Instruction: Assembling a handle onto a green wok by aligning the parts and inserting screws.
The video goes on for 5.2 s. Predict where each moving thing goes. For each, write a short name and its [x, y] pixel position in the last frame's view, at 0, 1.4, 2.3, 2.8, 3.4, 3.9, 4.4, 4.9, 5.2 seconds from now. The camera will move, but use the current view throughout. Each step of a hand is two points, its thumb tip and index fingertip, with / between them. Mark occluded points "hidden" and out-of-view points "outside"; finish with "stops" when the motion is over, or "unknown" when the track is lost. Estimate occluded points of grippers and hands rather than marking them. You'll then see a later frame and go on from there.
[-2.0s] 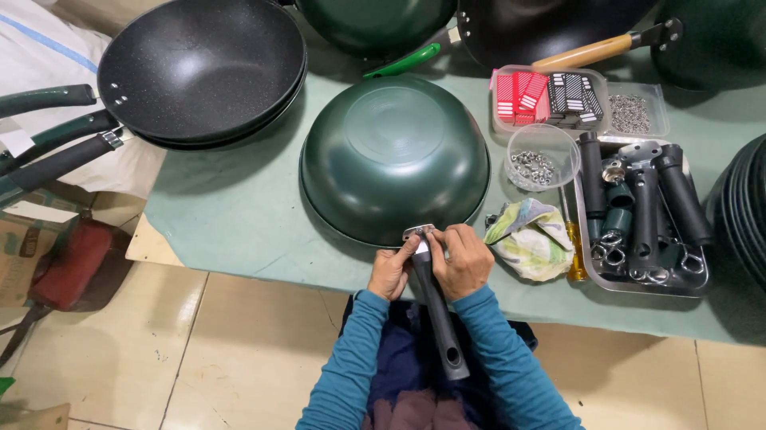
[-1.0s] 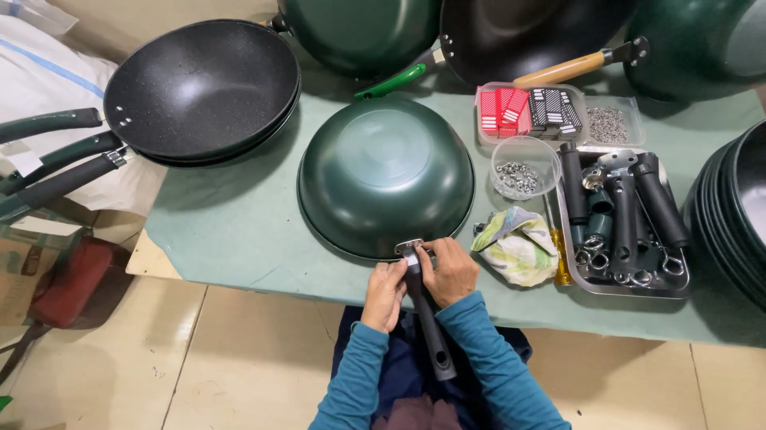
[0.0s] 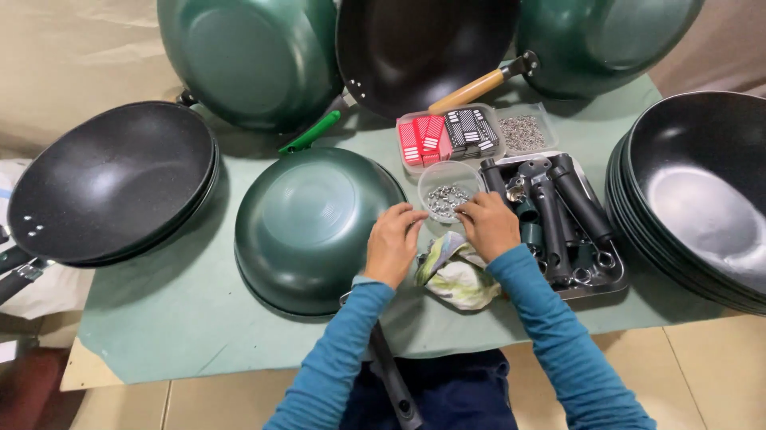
left hand: [420, 223]/[426, 217] [436, 183]/[436, 188] [439, 186]/[440, 192] [444, 197]/[441, 191] [447, 199]/[445, 190] [443, 178]/[443, 183] [454, 180]/[452, 187] [451, 181]/[449, 188] [448, 184]/[447, 191]
right hand: [459, 216]/[461, 213] [452, 202]/[452, 197] [458, 177]/[452, 173] [460, 187]/[458, 183] [465, 185]/[460, 182] [468, 184]/[463, 180] stops

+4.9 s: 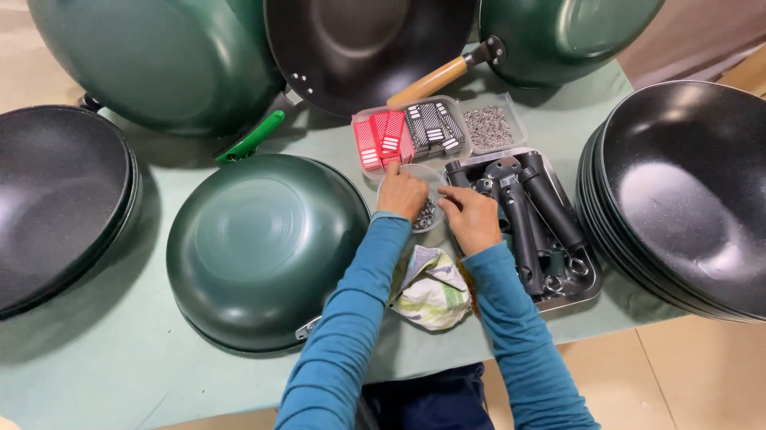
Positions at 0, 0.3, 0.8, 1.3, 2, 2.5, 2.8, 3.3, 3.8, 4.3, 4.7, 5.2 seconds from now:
green wok with black handle: [266, 251] [266, 251] [266, 251] [266, 251] [266, 251] [267, 254] [265, 253] [269, 243] [270, 242] [277, 237] stops
small metal screw: hidden hidden hidden [342, 300] [342, 317] [361, 325] [373, 332] hidden hidden hidden hidden hidden
left hand: [422, 187]/[420, 194] [419, 191]/[418, 198] [426, 194]/[420, 195] [335, 319]/[334, 312] [256, 389]/[270, 374] [282, 351]/[287, 353] [275, 349]/[284, 356] [269, 339]/[271, 335] [283, 336]/[280, 331] [283, 336]/[280, 331] [290, 339]/[284, 334] [296, 340]/[286, 333]
right hand: [443, 198]/[439, 189] [443, 197]/[440, 190] [442, 201]/[441, 196] [355, 283]/[348, 276] [344, 315]/[338, 308] [365, 321]/[356, 316] [377, 325]/[369, 321] [342, 316]/[341, 313] [316, 333]/[315, 330] [331, 320]/[332, 301] [334, 314]/[334, 307] [335, 303]/[328, 308]

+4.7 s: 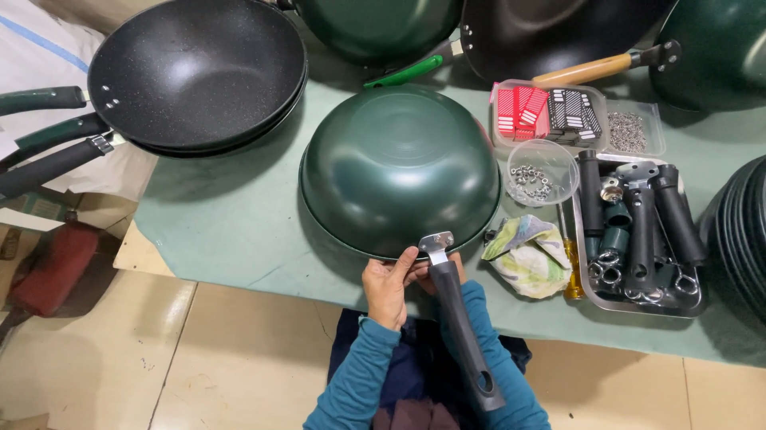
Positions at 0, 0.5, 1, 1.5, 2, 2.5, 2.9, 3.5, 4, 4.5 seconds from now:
right hand: [424, 255]/[423, 250] [434, 243]/[426, 246] [448, 255]/[446, 243] [467, 272]/[468, 274] [436, 264]/[427, 253] [416, 269]/[406, 256] [409, 270]/[393, 263] [407, 271]/[404, 274] [409, 267]/[410, 264] [404, 270]/[404, 264]

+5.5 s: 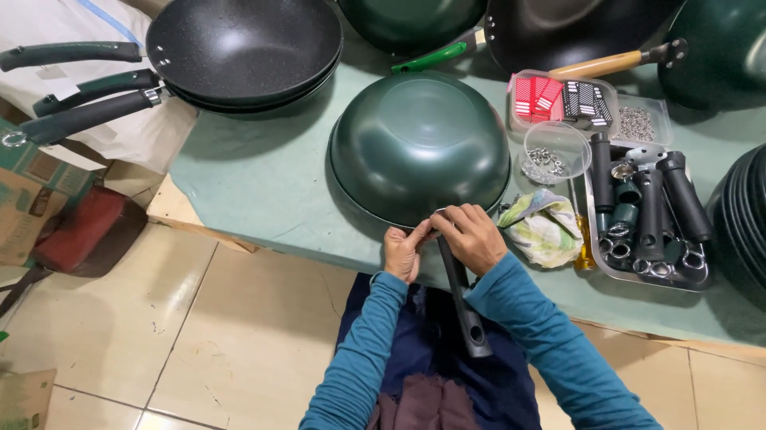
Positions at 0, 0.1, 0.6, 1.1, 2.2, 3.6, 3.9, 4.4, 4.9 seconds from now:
right hand: [435, 221]/[435, 218] [435, 223]/[434, 219] [436, 221]/[436, 219] [433, 220]/[439, 220] [433, 221]/[436, 215] [436, 219]/[450, 224] [435, 215]/[445, 221] [436, 216]/[445, 219] [437, 218]/[439, 217]

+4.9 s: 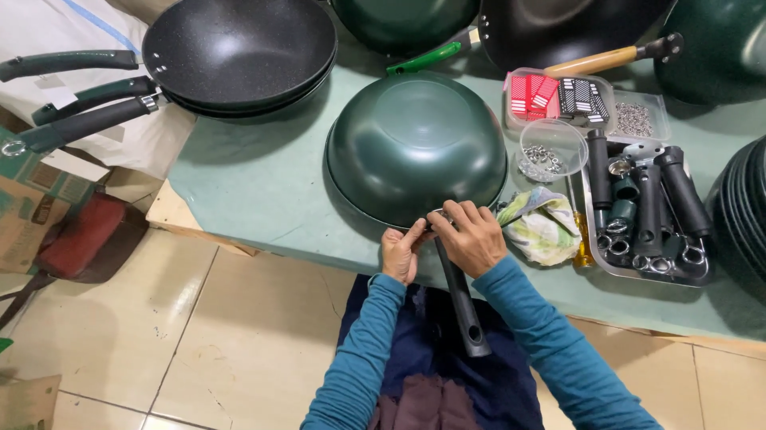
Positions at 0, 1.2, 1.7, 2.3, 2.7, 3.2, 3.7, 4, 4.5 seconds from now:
green wok with black handle: [416, 152] [418, 152] [422, 161] [418, 181] [425, 193] [452, 219] [463, 225] [448, 195] [426, 157]
left hand: [426, 222]/[422, 213] [420, 224]/[419, 216] [408, 230]/[407, 221] [380, 246]/[378, 236] [358, 251]/[340, 248] [339, 252]/[352, 247] [348, 250]/[313, 220] [312, 207]/[317, 181] [309, 185]/[315, 181]
right hand: [433, 219]/[434, 218] [431, 219]/[440, 227] [492, 228]/[492, 223] [486, 230]/[484, 240] [473, 255]/[465, 257] [462, 293]/[446, 301] [414, 311]/[401, 312] [378, 269]/[369, 275] [525, 233]/[564, 218]

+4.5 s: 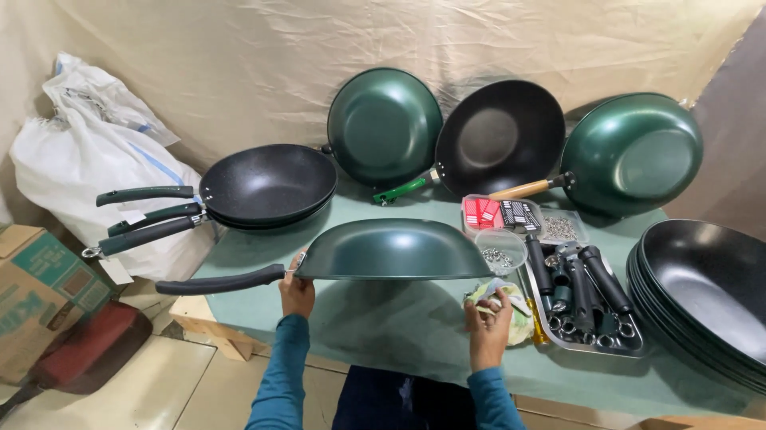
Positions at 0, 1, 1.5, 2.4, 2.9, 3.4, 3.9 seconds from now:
green wok with black handle: [394, 251] [419, 256] [424, 251] [410, 251] [409, 257] [410, 266] [412, 280]
left hand: [308, 272]/[313, 269] [335, 274]/[333, 270] [344, 268]/[341, 273] [344, 265]/[341, 269] [343, 270]/[342, 277] [342, 276]/[342, 284] [340, 287]/[339, 296]
right hand: [467, 301]/[497, 291] [512, 277]/[516, 277] [510, 262]/[515, 272] [483, 236]/[487, 226] [480, 243]/[480, 231] [488, 257]/[488, 243] [494, 273]/[496, 257]

